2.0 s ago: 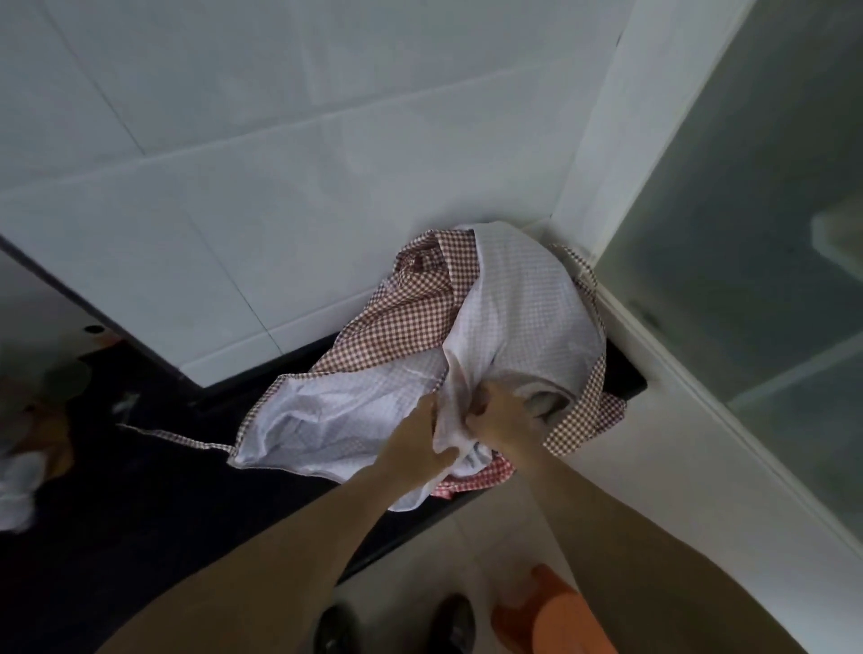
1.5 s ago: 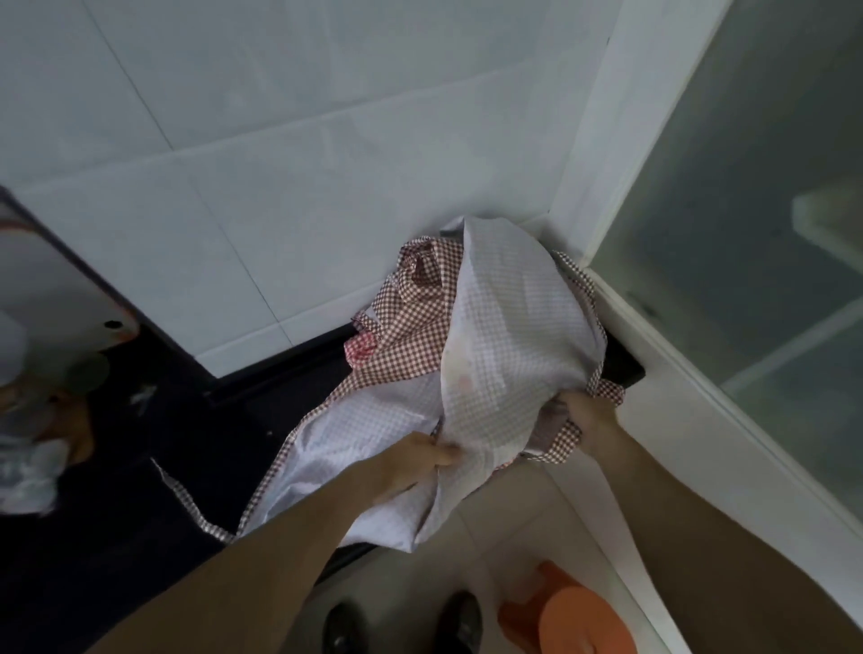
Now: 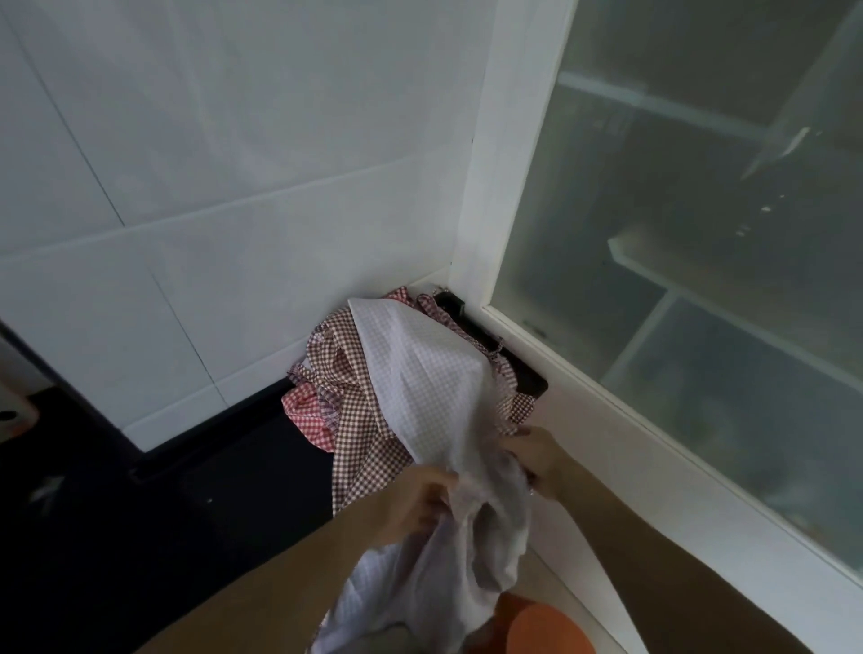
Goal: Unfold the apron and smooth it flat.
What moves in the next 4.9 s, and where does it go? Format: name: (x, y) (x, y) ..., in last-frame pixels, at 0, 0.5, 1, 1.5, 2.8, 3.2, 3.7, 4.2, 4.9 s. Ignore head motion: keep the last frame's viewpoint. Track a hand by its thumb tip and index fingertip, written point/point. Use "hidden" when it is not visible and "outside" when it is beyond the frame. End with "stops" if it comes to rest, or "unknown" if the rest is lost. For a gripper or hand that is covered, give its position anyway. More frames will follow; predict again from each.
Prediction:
brown gingham apron with white lining: (425, 465) (447, 466) (470, 499) (483, 464) (430, 458) (428, 452) (383, 491) (365, 499) (355, 507)
left hand: (468, 497)/(469, 502) (412, 406)/(376, 402) (514, 489)/(505, 472) (386, 470)/(383, 468) (449, 356)/(420, 279) (400, 209)/(385, 243) (411, 301)/(380, 280) (408, 317)/(384, 336) (413, 339)/(401, 320)
right hand: (483, 455)/(488, 453) (539, 492)/(537, 493) (491, 472)/(494, 466) (530, 379)/(539, 383) (534, 287)/(530, 287) (474, 345)/(481, 328) (463, 364)/(485, 372) (438, 392)/(442, 375) (435, 305)/(429, 312)

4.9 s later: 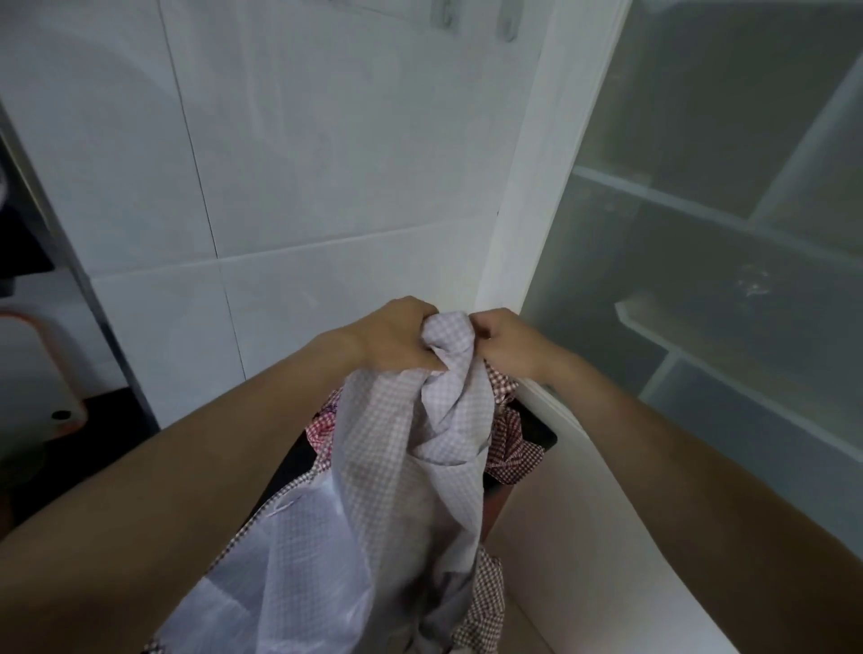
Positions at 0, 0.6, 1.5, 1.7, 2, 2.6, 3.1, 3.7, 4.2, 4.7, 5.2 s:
brown gingham apron with white lining: (384, 506) (374, 506) (480, 519) (471, 512) (443, 513) (422, 495) (376, 534) (376, 513) (386, 487) (409, 513) (447, 504)
left hand: (444, 365)/(436, 347) (461, 351)/(465, 344) (543, 386)/(528, 367) (496, 340)/(483, 350) (423, 351)/(421, 355) (397, 320)/(389, 331) (401, 349)/(370, 386) (388, 329)/(382, 346) (400, 248)/(404, 262) (292, 306)/(291, 327) (387, 318)/(386, 338)
right hand: (464, 339)/(457, 346) (500, 368)/(491, 407) (529, 282)/(547, 300) (500, 331)/(510, 338) (492, 403)/(495, 393) (444, 376)/(454, 373) (446, 226)/(438, 223) (397, 456)/(407, 428) (409, 477)/(420, 462) (531, 447)/(547, 443) (545, 419)/(524, 398)

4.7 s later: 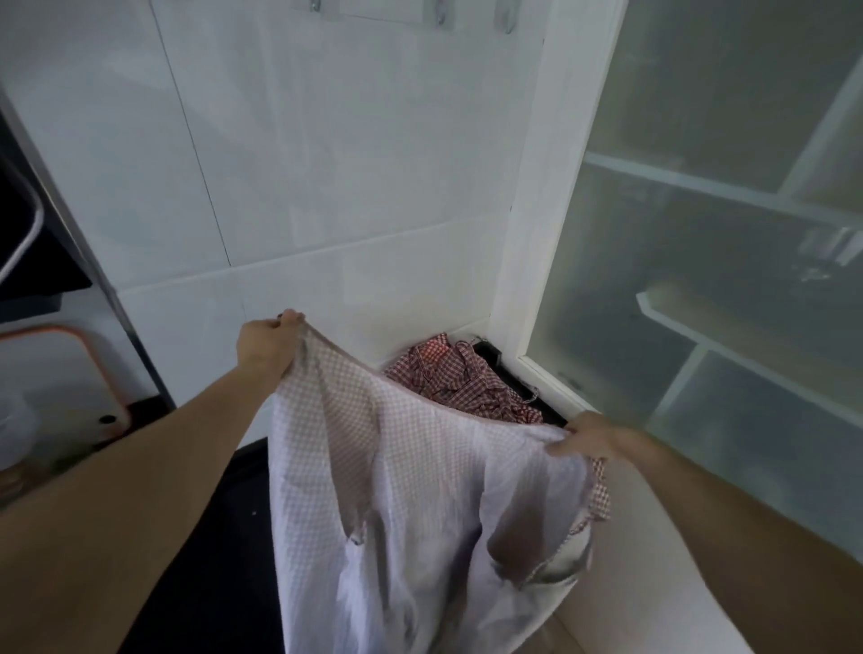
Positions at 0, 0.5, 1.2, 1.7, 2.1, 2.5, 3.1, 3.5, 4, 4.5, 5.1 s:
brown gingham apron with white lining: (418, 512) (453, 503) (446, 542) (435, 554) (429, 558) (417, 558) (441, 559) (452, 560) (447, 551) (464, 539) (460, 524)
left hand: (298, 310)/(300, 330) (390, 318)/(391, 338) (444, 412)/(458, 431) (456, 445)/(476, 461) (435, 453)/(442, 469) (461, 454)/(458, 481) (431, 439)/(426, 446) (472, 484)/(470, 499) (455, 470)/(446, 487) (477, 501)/(468, 514) (453, 476)/(447, 496)
right hand: (545, 446)/(564, 442) (551, 416)/(532, 395) (495, 508)/(485, 488) (473, 462)/(465, 440) (467, 451)/(467, 450) (454, 471)/(443, 464) (460, 479)/(479, 503) (471, 450)/(478, 480) (464, 456)/(467, 469) (473, 403)/(476, 411) (486, 375)/(487, 383)

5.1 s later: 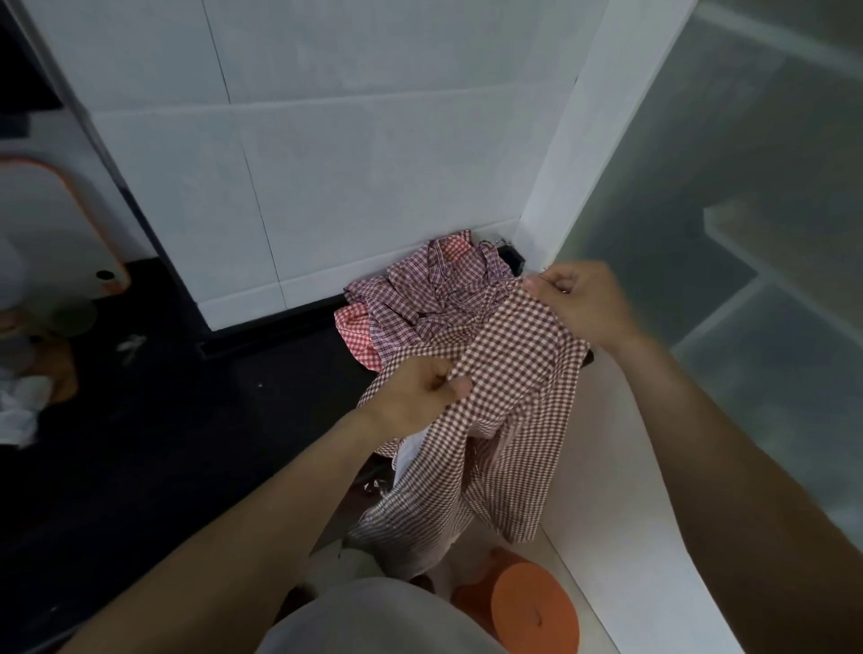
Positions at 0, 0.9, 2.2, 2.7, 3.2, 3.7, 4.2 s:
brown gingham apron with white lining: (472, 425) (440, 434) (458, 413) (444, 420) (402, 412) (404, 409) (404, 431)
left hand: (471, 378)/(461, 397) (403, 346)/(383, 377) (370, 387)/(380, 376) (373, 347)/(371, 365) (356, 299)/(322, 332) (341, 289)/(309, 323) (421, 331)/(383, 338)
right hand: (523, 276)/(523, 286) (593, 293)/(587, 306) (636, 267)/(628, 287) (626, 279)/(624, 298) (603, 280)/(604, 298) (622, 262)/(617, 286) (433, 295)/(437, 301)

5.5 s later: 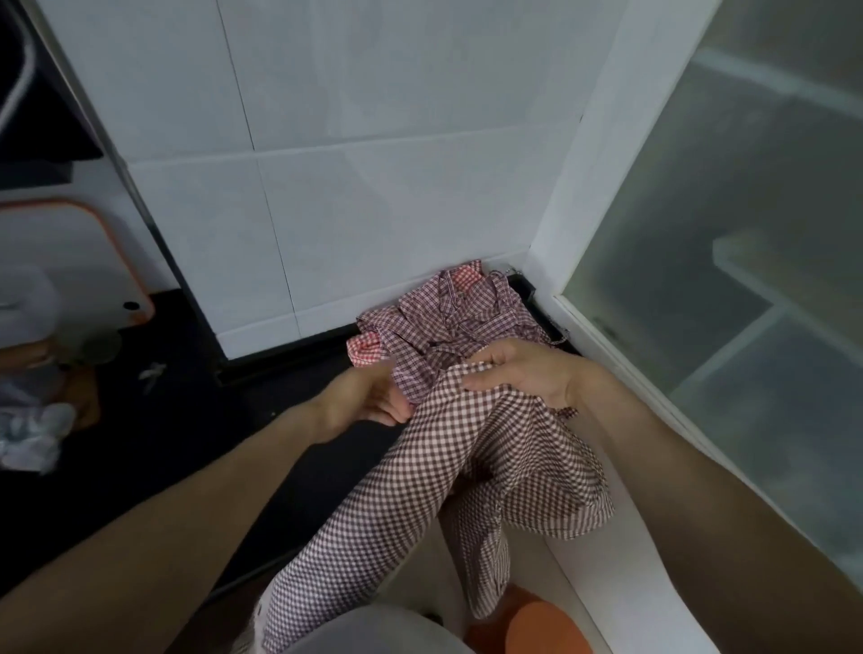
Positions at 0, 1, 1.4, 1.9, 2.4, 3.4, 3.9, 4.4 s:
brown gingham apron with white lining: (452, 485) (497, 471) (484, 445) (457, 437) (480, 428) (434, 397) (406, 417) (381, 418)
left hand: (400, 360)/(406, 408) (483, 379)/(465, 393) (409, 357)/(384, 364) (331, 378)/(310, 359) (351, 336)/(345, 348) (222, 263)/(221, 276) unknown
right hand: (464, 385)/(451, 390) (545, 334)/(529, 342) (588, 304)/(580, 306) (573, 294)/(568, 301) (599, 288)/(594, 294) (563, 249)/(557, 256) (495, 273)/(494, 281) (463, 286)/(457, 291)

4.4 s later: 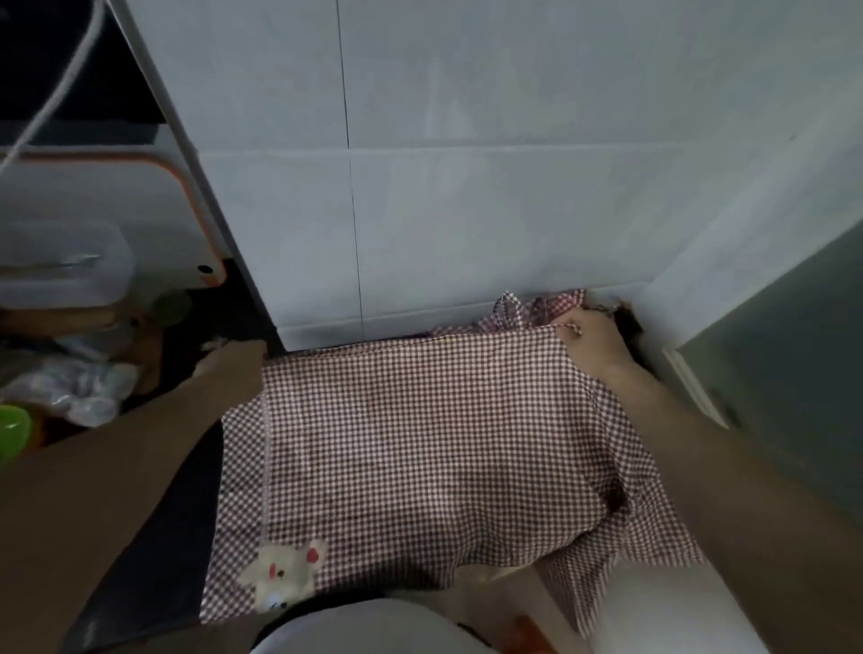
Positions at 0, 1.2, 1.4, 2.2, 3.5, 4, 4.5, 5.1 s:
brown gingham apron with white lining: (431, 458) (504, 442) (507, 434) (499, 441) (508, 434) (504, 435) (493, 437) (488, 426)
left hand: (269, 373)/(267, 365) (558, 267)/(564, 245) (571, 288)/(568, 256) (507, 338)/(505, 344) (426, 316)/(422, 319) (430, 312)/(424, 310) (439, 309)/(430, 310) (439, 310)/(430, 315)
right hand: (563, 332)/(553, 334) (545, 342)/(536, 345) (547, 341)/(538, 344) (547, 338)/(542, 336) (721, 326)/(744, 326) (657, 306)/(664, 293) (544, 407)/(566, 357) (574, 333)/(580, 297)

